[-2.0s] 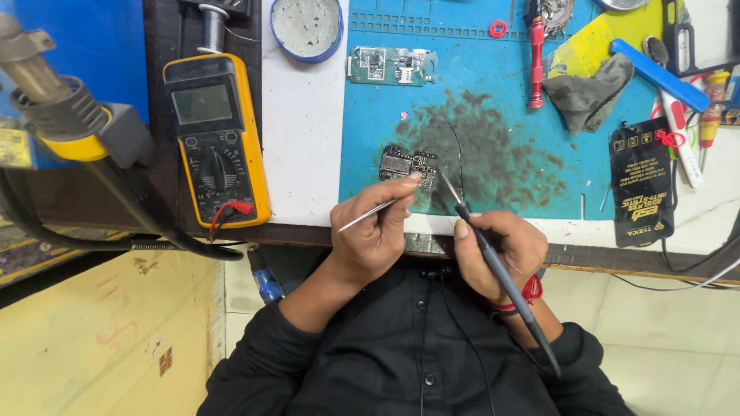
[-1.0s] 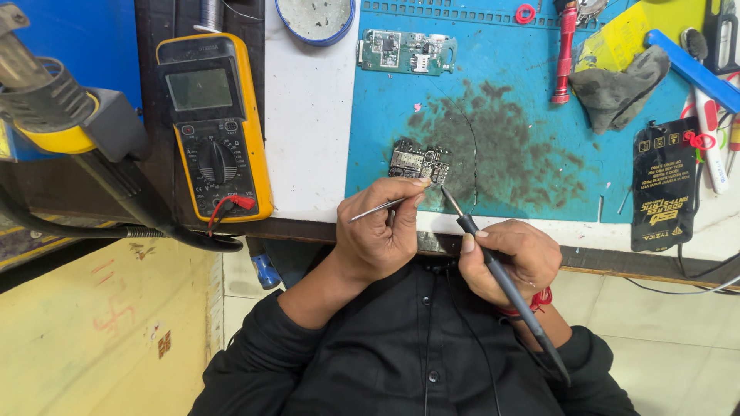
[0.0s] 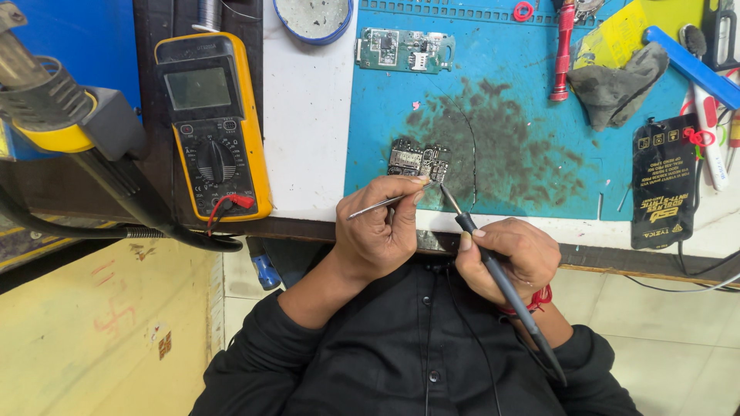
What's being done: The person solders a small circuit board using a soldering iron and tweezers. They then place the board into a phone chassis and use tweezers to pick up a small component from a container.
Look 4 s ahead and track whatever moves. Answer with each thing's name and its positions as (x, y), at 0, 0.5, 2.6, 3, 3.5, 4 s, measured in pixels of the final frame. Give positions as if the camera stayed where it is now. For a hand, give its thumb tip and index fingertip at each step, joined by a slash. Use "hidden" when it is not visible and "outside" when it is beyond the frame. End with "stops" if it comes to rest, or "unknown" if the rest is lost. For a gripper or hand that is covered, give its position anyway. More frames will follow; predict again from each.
metal tweezers: (382, 205) (381, 205) (325, 238) (379, 101) (341, 89) (341, 89)
small black circuit board: (420, 161) (420, 161) (420, 161) (420, 161) (428, 159) (393, 103)
open phone chassis: hidden hidden outside outside (690, 319) (505, 230)
left hand: (419, 189)/(414, 184) (418, 189)/(413, 184) (358, 239)/(354, 219) (382, 141)/(363, 106) (428, 202)/(420, 147) (378, 133)/(373, 102)

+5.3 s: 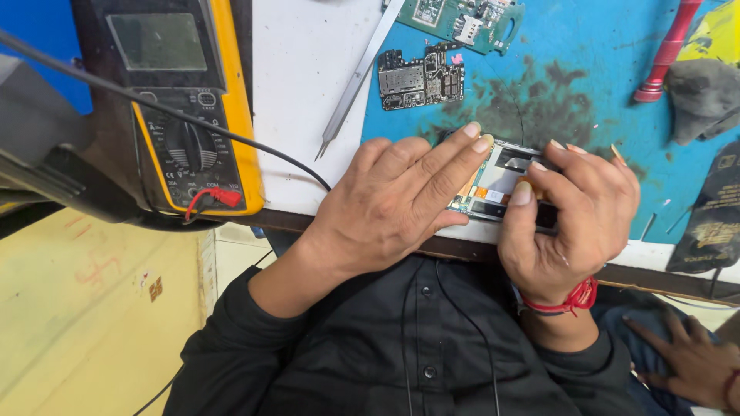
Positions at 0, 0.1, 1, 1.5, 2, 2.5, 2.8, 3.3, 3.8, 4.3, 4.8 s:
metal tweezers: (358, 79) (358, 79) (358, 79) (358, 79) (341, 188) (674, 265) (651, 264) (557, 283) (537, 262) (542, 250) (581, 242)
open phone chassis: (509, 183) (508, 181) (515, 180) (510, 195) (521, 192) stops
round blue container: (289, 49) (289, 49) (289, 49) (289, 49) (289, 49) (335, 18) (386, 117) (460, 260) (452, 246) (449, 238) (432, 217)
left hand: (463, 220)/(480, 140) (465, 222)/(480, 140) (464, 214)/(479, 141) (360, 118)/(338, 84) (389, 162)/(362, 164) (386, 21)/outside unknown
right hand: (524, 184)/(534, 175) (524, 185)/(538, 176) (523, 184)/(532, 177) (541, 208)/(564, 201) (541, 254)/(576, 255) (664, 261)/(670, 227) (648, 263)/(657, 218) (527, 247)/(548, 242) (508, 223)/(527, 226) (512, 219)/(529, 214) (558, 226)/(577, 214)

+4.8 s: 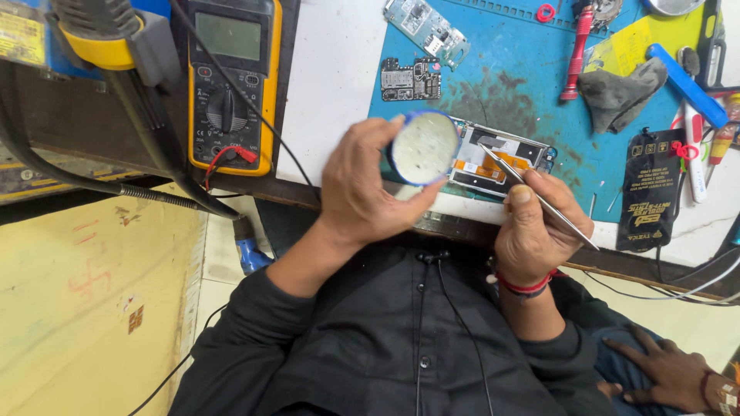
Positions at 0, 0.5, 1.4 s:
metal tweezers: (539, 198) (531, 197) (500, 209)
round blue container: (422, 148) (430, 153) (348, 86)
left hand: (437, 174)/(393, 120) (440, 180)/(404, 122) (441, 180)/(428, 133)
right hand: (521, 189)/(533, 177) (508, 184)/(518, 171) (478, 185)/(486, 179)

